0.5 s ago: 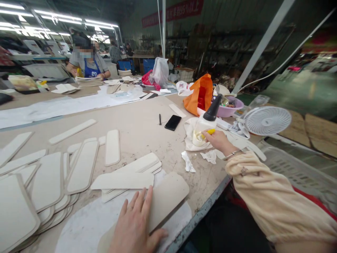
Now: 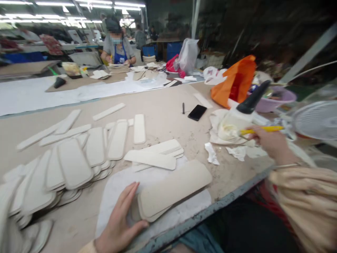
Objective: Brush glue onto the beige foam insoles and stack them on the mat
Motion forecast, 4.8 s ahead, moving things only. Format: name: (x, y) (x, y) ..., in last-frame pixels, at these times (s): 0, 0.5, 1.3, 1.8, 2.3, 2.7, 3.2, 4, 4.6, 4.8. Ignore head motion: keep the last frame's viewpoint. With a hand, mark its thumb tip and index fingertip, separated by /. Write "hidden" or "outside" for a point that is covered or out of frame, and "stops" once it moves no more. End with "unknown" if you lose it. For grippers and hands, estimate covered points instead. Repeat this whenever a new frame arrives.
yellow glue brush: (235, 147) (226, 190) (193, 189) (226, 178) (173, 208) (210, 190) (236, 186) (269, 186) (251, 186) (234, 190)
white foam insert: (150, 159) (150, 159) (150, 159) (150, 159) (150, 159) (150, 159) (150, 159) (152, 160) (176, 171) (190, 201)
left hand: (145, 220)/(137, 186) (152, 224)/(144, 188) (149, 215)/(145, 190) (149, 213)/(145, 190) (151, 217)/(145, 191) (149, 215)/(145, 191) (148, 213)/(145, 190) (141, 168)/(145, 156) (163, 173)/(161, 176) (181, 199)/(179, 203)

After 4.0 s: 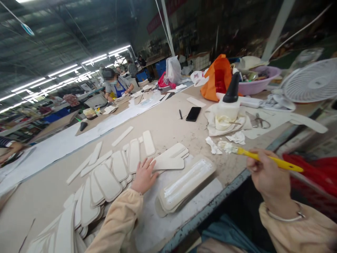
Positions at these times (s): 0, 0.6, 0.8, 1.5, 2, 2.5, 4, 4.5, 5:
yellow glue brush: (259, 157) (238, 160) (229, 167) (216, 156) (213, 157) (212, 156) (222, 159) (227, 158) (227, 139)
white foam insert: (163, 164) (181, 166) (197, 186) (186, 180) (186, 182) (184, 182) (186, 181) (190, 180) (200, 180)
beige foam insole: (187, 183) (187, 183) (187, 183) (187, 183) (187, 183) (187, 183) (187, 183) (192, 182) (203, 181)
left hand: (157, 172)/(157, 162) (170, 169)/(170, 172) (187, 185)/(188, 189) (166, 193)/(161, 184) (165, 192)/(163, 185) (165, 191)/(163, 188) (168, 191)/(163, 195) unknown
right hand: (257, 150)/(252, 152) (233, 168)/(234, 162) (218, 173)/(230, 170) (206, 160)/(213, 157) (204, 160)/(210, 158) (204, 161)/(207, 159) (212, 165)/(218, 160) (218, 163)/(225, 162) (215, 144)/(224, 141)

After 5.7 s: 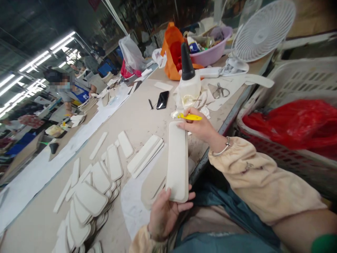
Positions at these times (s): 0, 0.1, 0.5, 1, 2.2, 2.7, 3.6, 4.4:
yellow glue brush: (187, 117) (188, 118) (187, 120) (186, 122) (183, 125) (182, 126) (183, 132) (190, 129)
white foam insert: (177, 160) (178, 161) (179, 164) (179, 169) (180, 172) (175, 174) (144, 120) (146, 120)
beige foam insole: (179, 162) (179, 162) (180, 165) (180, 170) (181, 173) (176, 174) (144, 120) (146, 120)
left hand: (173, 188)/(181, 183) (176, 188)/(181, 183) (180, 193)/(183, 187) (174, 188)/(181, 182) (175, 170)/(178, 165) (170, 169)/(174, 166) (137, 112)/(139, 113) (134, 153)/(134, 147)
right hand: (178, 126)/(184, 118) (178, 126)/(185, 119) (178, 128)/(185, 121) (177, 131)/(183, 124) (175, 134)/(181, 127) (172, 133)/(179, 127) (177, 138)/(178, 135) (185, 131)/(182, 128)

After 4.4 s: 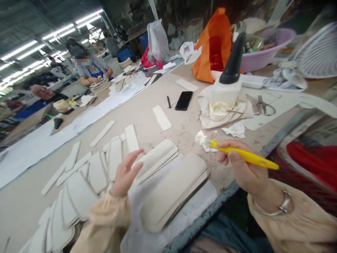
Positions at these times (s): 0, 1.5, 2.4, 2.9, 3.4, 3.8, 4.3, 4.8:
yellow glue brush: (237, 153) (199, 176) (183, 202) (212, 170) (182, 194) (223, 168) (202, 202) (192, 211)
left hand: (145, 159)/(145, 150) (159, 218)/(142, 198) (160, 220)/(140, 199) (160, 218)/(142, 198) (160, 218)/(142, 199) (159, 218)/(145, 199) (159, 218)/(146, 199) (156, 219)/(146, 198)
right hand: (228, 153)/(220, 147) (192, 173)/(194, 175) (177, 199)/(179, 201) (204, 169)/(205, 167) (177, 193)/(176, 194) (215, 165)/(213, 163) (196, 203)/(189, 201) (187, 213)/(182, 211)

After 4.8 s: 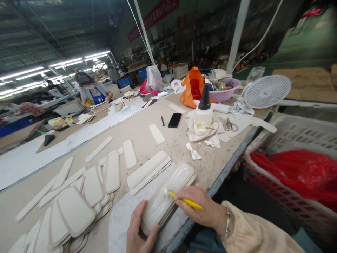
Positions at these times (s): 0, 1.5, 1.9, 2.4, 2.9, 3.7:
yellow glue brush: (183, 199) (200, 167) (195, 174) stops
white foam insert: (147, 169) (173, 182) (174, 189) stops
left hand: (153, 224)/(144, 203) (151, 202)/(152, 205) (140, 206)/(144, 200) (132, 228)/(135, 221) (136, 236)/(143, 225) (145, 220)/(142, 208)
right hand: (179, 201)/(175, 200) (192, 177)/(200, 167) (183, 179)/(194, 173) (180, 178)/(191, 173) stops

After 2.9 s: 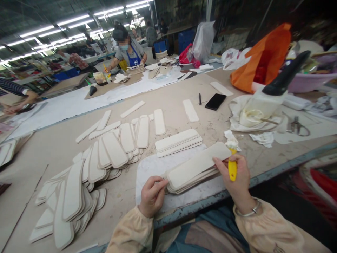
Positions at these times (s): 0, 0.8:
left hand: (162, 187)/(169, 182) (170, 179)/(169, 169)

